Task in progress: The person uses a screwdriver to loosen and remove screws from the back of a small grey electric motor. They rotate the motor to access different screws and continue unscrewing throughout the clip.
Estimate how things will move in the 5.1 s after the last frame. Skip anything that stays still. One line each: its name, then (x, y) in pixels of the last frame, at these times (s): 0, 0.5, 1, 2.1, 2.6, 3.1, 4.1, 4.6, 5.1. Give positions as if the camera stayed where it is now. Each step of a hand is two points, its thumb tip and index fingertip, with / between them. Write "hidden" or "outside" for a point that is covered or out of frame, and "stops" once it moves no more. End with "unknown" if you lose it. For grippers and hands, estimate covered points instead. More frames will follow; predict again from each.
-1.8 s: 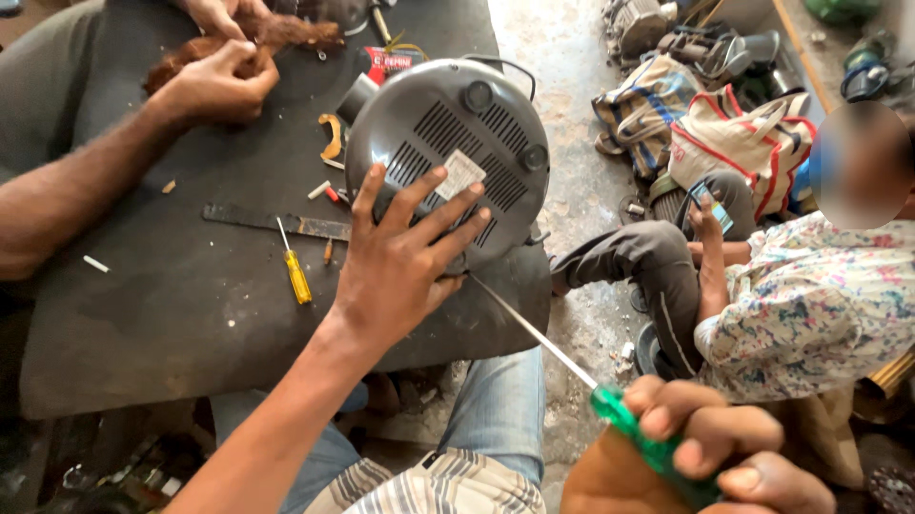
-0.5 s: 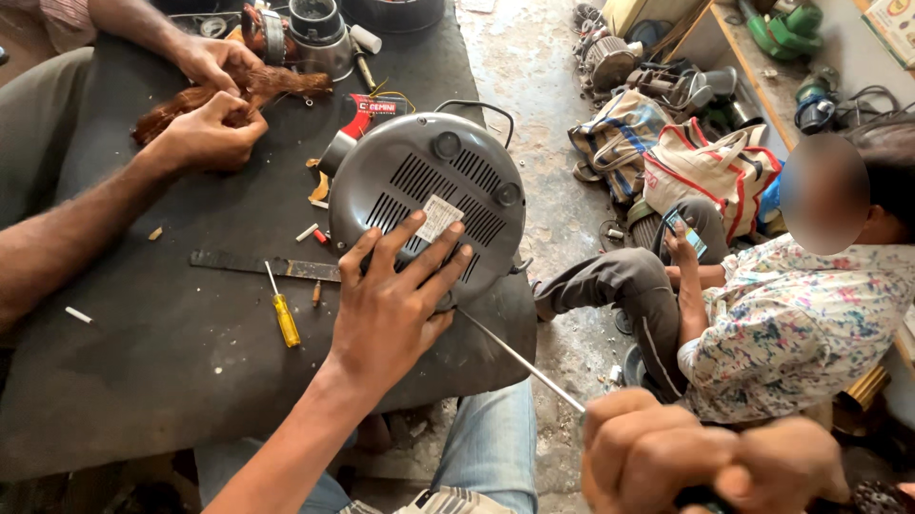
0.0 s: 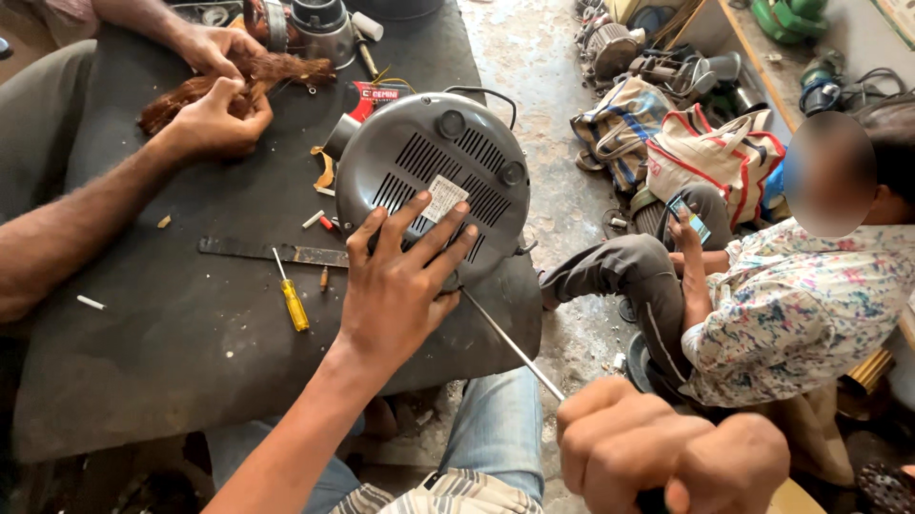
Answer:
long green-handled screwdriver: (562, 400) (588, 371) (570, 358) (551, 401) (546, 419) (532, 427) (543, 427) (540, 436) (549, 423)
left hand: (451, 297)/(473, 234) (454, 287)/(475, 224) (454, 287)/(474, 221) (528, 374)/(547, 368) (521, 379)/(534, 372) (528, 393)/(523, 381) (499, 372)/(519, 364) (507, 365)/(519, 360) (449, 305)/(434, 283)
right hand: (699, 480)/(705, 446) (675, 462)/(704, 417) (663, 429)/(686, 399) (636, 494)/(665, 451) outside/(618, 499) outside/(608, 499) (536, 491)/(581, 503) (536, 501)/(554, 492) (634, 513)/(604, 474)

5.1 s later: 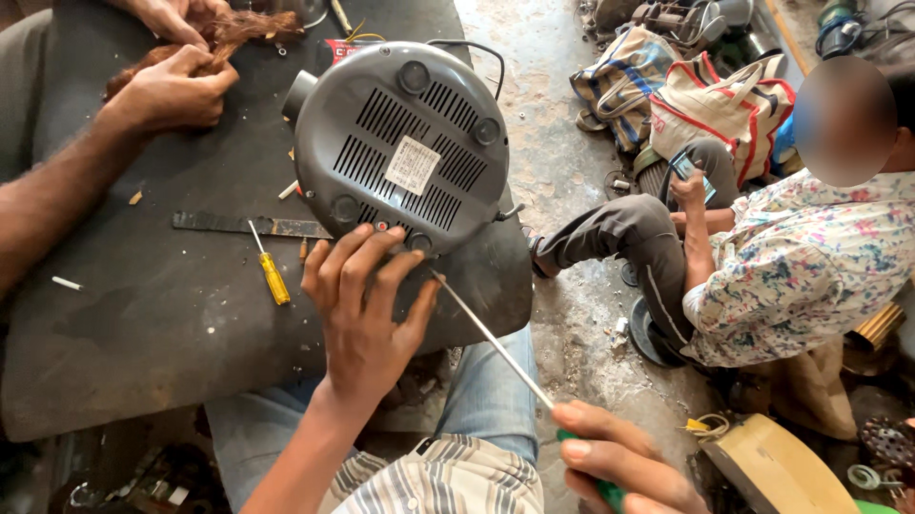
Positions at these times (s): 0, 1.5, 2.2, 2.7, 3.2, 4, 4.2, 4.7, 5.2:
grey electric motor housing: (402, 150) (417, 154) (414, 149) (410, 157) (408, 171) (406, 170) (406, 174) (404, 173) (416, 176)
long green-handled screwdriver: (543, 400) (663, 206) (643, 211) (645, 212) (651, 220) (664, 192) (657, 221) (669, 206) (684, 194)
left hand: (435, 283)/(416, 261) (449, 96)/(405, 55) (448, 99)/(414, 59) (445, 98)/(409, 62) (443, 106)/(407, 71) (438, 107)/(402, 71) (442, 108)/(401, 68) (440, 104)/(402, 68) (451, 114)/(418, 59)
right hand: (632, 488)/(601, 450) (820, 262)/(765, 275) (833, 269)/(766, 303) (880, 243)/(828, 249) (867, 225)/(864, 193) (811, 254)/(803, 272) (797, 296)/(784, 302) (838, 292)/(833, 284) (834, 247)/(842, 226)

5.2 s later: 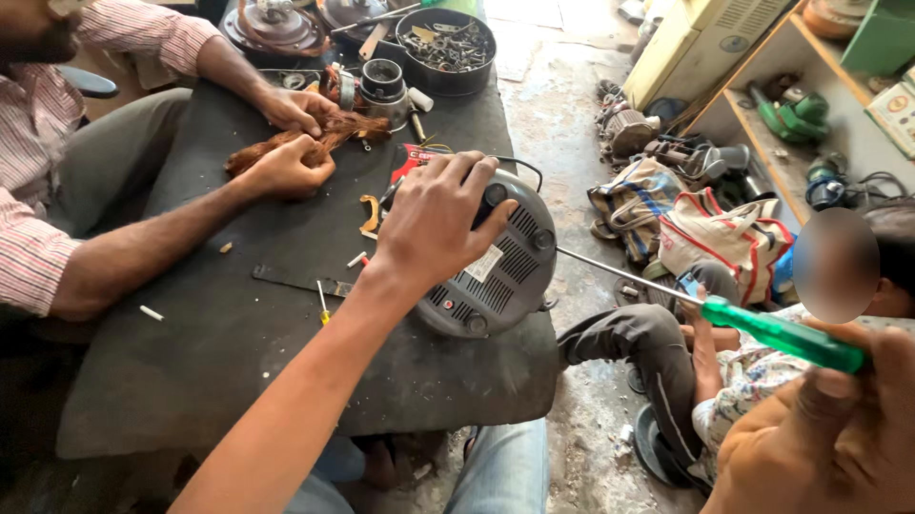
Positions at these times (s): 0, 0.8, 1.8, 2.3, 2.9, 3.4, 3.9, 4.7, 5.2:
long green-handled screwdriver: (703, 304) (691, 311) (678, 312) (678, 309) (685, 324) (684, 307) (683, 302) (677, 304) (682, 318)
left hand: (511, 208)/(490, 161) (634, 331)/(664, 278) (621, 306)/(658, 293) (645, 308)/(643, 287) (625, 313)/(644, 303) (620, 303)/(659, 283) (633, 295)/(655, 277) (617, 288)/(634, 278) (628, 297)/(626, 286)
right hand: (819, 363)/(825, 348) (786, 373)/(810, 361) (769, 374)/(777, 366) (772, 369)/(807, 344) (758, 379)/(813, 344) (773, 372)/(779, 353) (778, 365)/(806, 329) (758, 374)/(816, 338) (742, 367)/(812, 343)

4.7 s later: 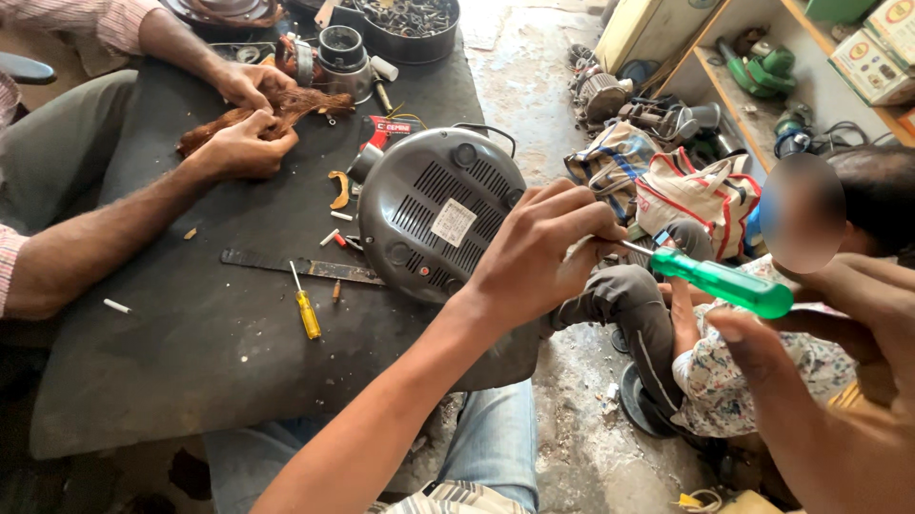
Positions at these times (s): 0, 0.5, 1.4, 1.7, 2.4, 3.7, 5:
grey electric motor housing: (442, 216) (442, 216) (442, 216) (442, 216) (442, 216) (430, 219) (378, 198)
long green-handled screwdriver: (655, 257) (698, 272) (715, 247) (708, 241) (752, 277) (518, 242) (490, 250)
left hand: (597, 248)/(612, 236) (608, 257)/(605, 244) (601, 251)/(601, 236) (602, 255)/(598, 235) (466, 254)/(451, 217) (383, 246)/(354, 236) (342, 167)/(315, 130)
right hand: (735, 318)/(790, 278) (717, 310)/(784, 280) (711, 300)/(753, 262) (702, 291)/(746, 251) (775, 324)/(826, 318) (498, 230)/(514, 210) (473, 237)/(478, 229)

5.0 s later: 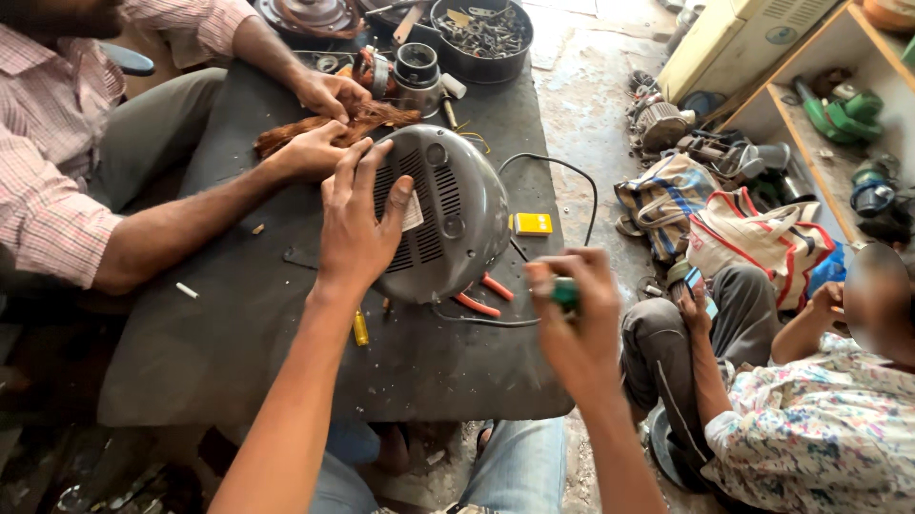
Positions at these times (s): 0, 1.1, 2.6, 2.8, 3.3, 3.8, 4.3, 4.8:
grey electric motor housing: (436, 214) (387, 233) (350, 243) (341, 238) (353, 239) (362, 238) (363, 236) (368, 224)
long green-handled screwdriver: (560, 291) (414, 280) (427, 146) (421, 143) (483, 233) (467, 231) stops
small yellow-handled screwdriver: (359, 323) (359, 323) (359, 323) (359, 323) (359, 323) (365, 347) (371, 373) (445, 340)
left hand: (407, 182)/(385, 144) (295, 225)/(293, 192) (366, 256)/(322, 176) (365, 261)/(315, 179) (359, 262)/(301, 177) (361, 250)/(297, 170) (356, 245)/(294, 169) (373, 235)/(284, 159)
right hand: (532, 268)/(536, 259) (435, 345)/(430, 296) (404, 171)/(419, 164) (397, 169)/(410, 164) (483, 256)/(492, 234) (312, 365)/(307, 328) (381, 400)/(377, 356) (441, 346)/(447, 323)

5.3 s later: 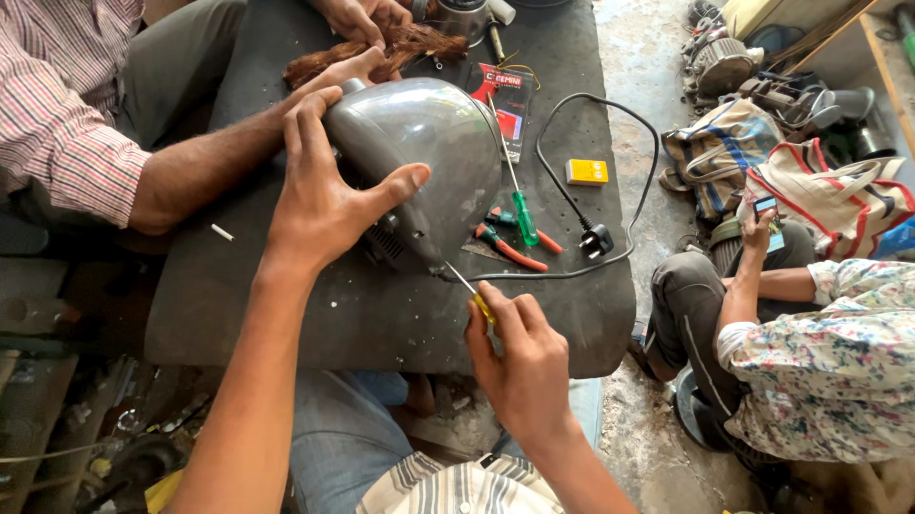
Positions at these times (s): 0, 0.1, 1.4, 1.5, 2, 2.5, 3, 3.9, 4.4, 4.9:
grey electric motor housing: (419, 168) (417, 168) (418, 170) (416, 170) (419, 169) (417, 167) (415, 167) (407, 165) (398, 174) (388, 171)
small yellow-handled screwdriver: (479, 301) (475, 302) (475, 288) (467, 279) (466, 226) (484, 212) (475, 224) (464, 205) (438, 138) (422, 76)
left hand: (422, 175)/(330, 89) (422, 173)/(329, 88) (410, 155)/(327, 82) (410, 159)/(328, 85) (404, 166)/(336, 97) (405, 183)/(339, 97) (403, 188)/(339, 101) (416, 227)/(340, 98) (415, 236)/(347, 117) (414, 225)/(346, 125)
right hand: (474, 311)/(481, 283) (471, 314)/(478, 285) (473, 311)/(464, 266) (468, 312)/(461, 262) (458, 241)/(442, 189) (471, 227)/(435, 205) (470, 239)/(441, 204) (469, 220)/(434, 207) (415, 128)/(403, 81) (404, 70)/(386, 14)

